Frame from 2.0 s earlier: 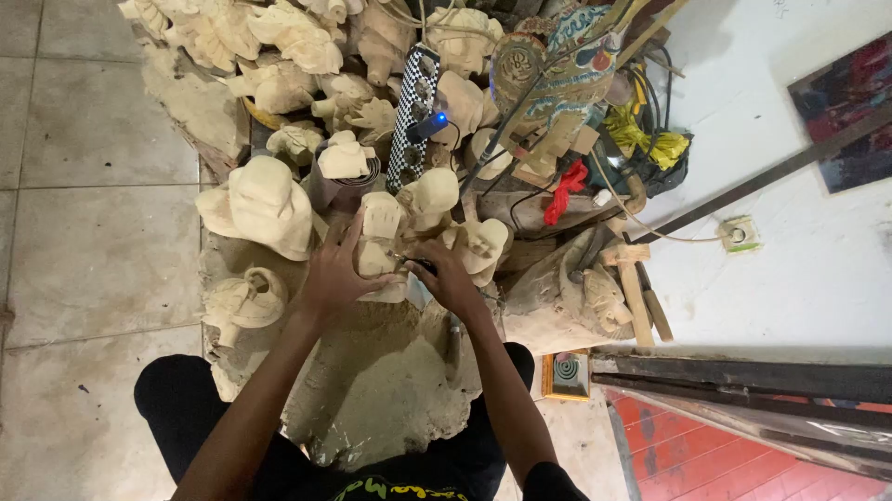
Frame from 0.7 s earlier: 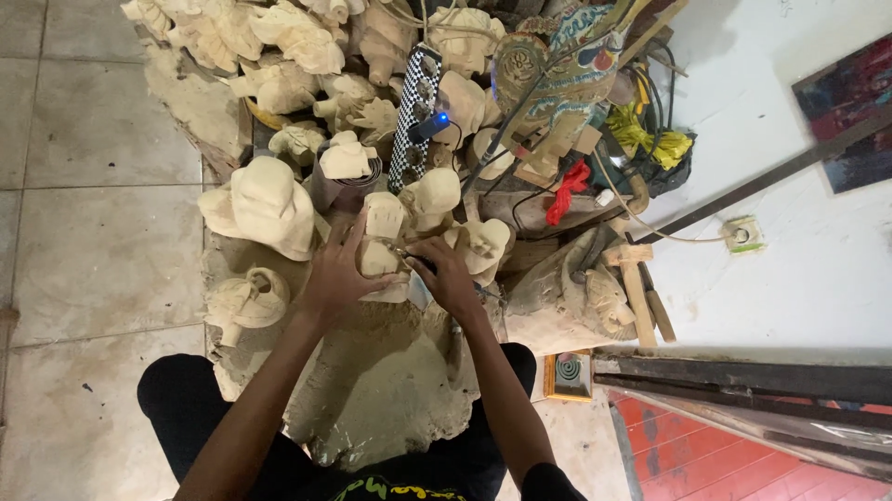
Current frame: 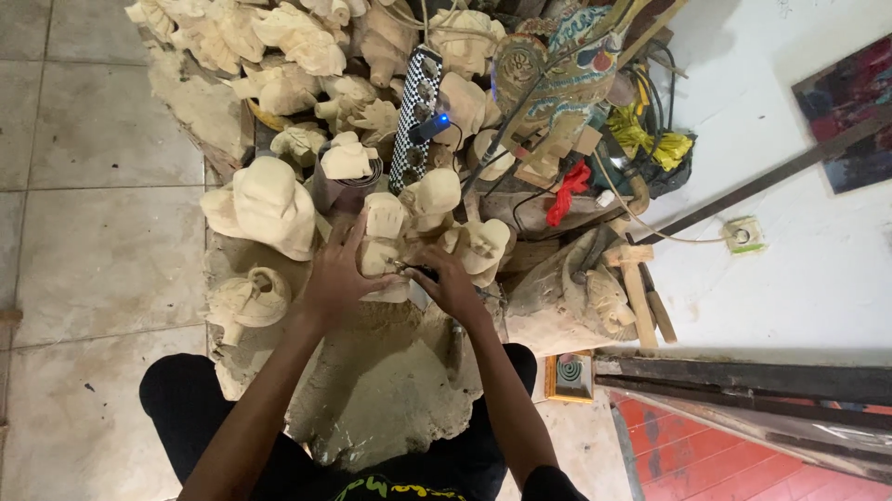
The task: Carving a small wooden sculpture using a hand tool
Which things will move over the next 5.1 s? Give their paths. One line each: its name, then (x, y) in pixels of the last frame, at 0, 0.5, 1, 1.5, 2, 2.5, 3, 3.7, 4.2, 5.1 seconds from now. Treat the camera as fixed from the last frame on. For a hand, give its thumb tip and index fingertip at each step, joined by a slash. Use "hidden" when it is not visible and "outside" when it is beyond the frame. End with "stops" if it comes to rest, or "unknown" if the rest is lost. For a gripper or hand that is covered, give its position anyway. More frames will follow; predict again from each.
left hand: (397, 276)/(365, 205) (392, 284)/(370, 211) stops
right hand: (405, 269)/(407, 263) (412, 262)/(413, 257) (412, 253)/(412, 248) (411, 256)/(413, 250) (407, 256)/(406, 250) (400, 255)/(399, 246) (396, 256)/(398, 253) (399, 266)/(400, 263) (408, 259)/(411, 257) (403, 258)/(404, 252)

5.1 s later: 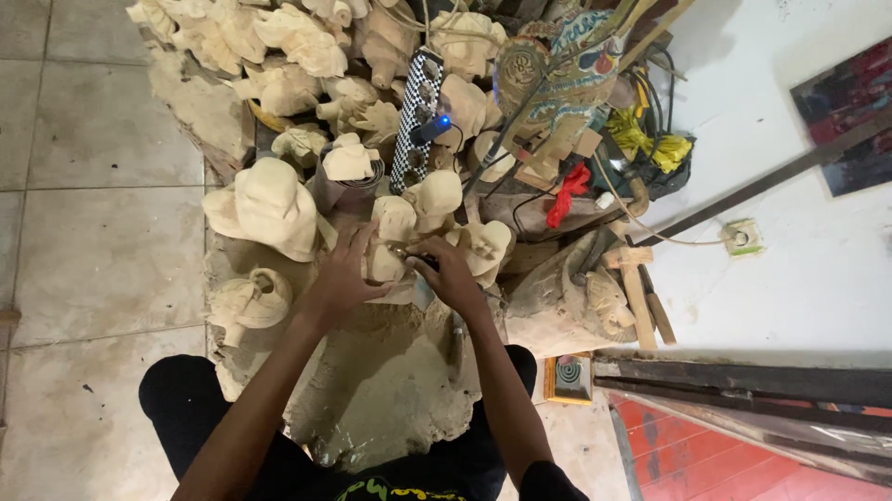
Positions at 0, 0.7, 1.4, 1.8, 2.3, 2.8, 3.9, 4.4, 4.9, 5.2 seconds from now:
black rotary carving tool: (432, 263) (442, 249) (439, 259) (436, 260) (439, 248) (438, 244) (426, 243) stops
right hand: (406, 260)/(406, 254) (426, 236)/(427, 232) (417, 245)/(420, 240) (415, 249)/(417, 244) (419, 235)/(422, 229) (419, 228)/(420, 225) (409, 228)/(411, 219) (409, 226)/(410, 223) (410, 231)/(411, 227) (413, 231)/(416, 229)

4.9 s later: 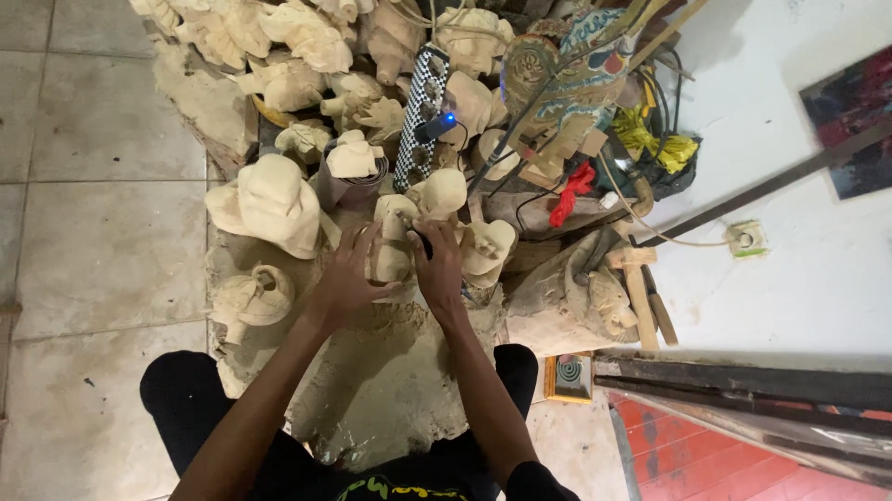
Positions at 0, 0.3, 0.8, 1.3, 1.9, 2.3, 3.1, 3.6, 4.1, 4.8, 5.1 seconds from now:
right hand: (414, 229)/(414, 224) (417, 228)/(420, 226) (418, 225)/(422, 223) (421, 229)/(426, 226) (429, 230)/(432, 230) (429, 233)/(433, 228) (431, 234)/(433, 230) (431, 231)/(432, 229) (418, 229)/(421, 224) stops

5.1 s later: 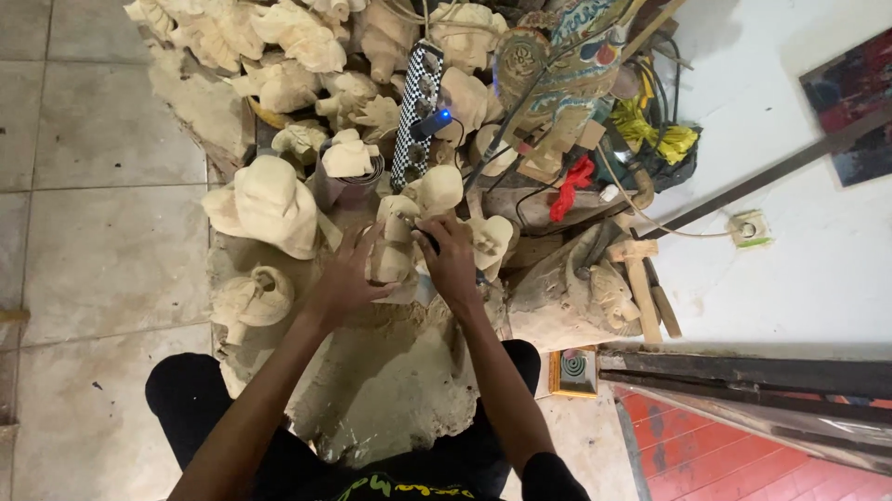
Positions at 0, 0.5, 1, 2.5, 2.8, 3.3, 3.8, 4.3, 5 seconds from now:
black rotary carving tool: (433, 244) (442, 235) (441, 235) (445, 249) (442, 252) (434, 262) (443, 246) (438, 247) (436, 253)
right hand: (415, 228)/(417, 221) (421, 228)/(422, 227) (421, 226)/(420, 226) (429, 232)/(429, 229) (424, 237)/(426, 233) (414, 252)/(414, 251) (424, 230)/(424, 226) (419, 232)/(418, 227) (413, 240)/(413, 236)

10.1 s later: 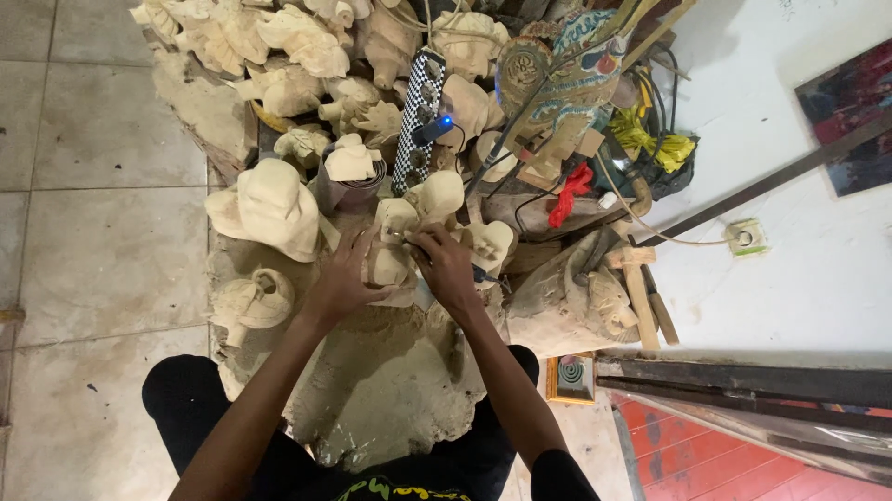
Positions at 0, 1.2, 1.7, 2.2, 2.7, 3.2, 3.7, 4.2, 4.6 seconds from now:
black rotary carving tool: (429, 253) (441, 245) (433, 256) (439, 258) (435, 265) (430, 268) (430, 274) (430, 282) (438, 270)
right hand: (408, 241)/(407, 238) (425, 234)/(427, 226) (412, 245)/(414, 237) (414, 249)/(417, 244) (413, 259)/(414, 253) (407, 255)/(407, 250) (408, 265)/(409, 260) (407, 272)/(411, 269) (417, 257)/(420, 255)

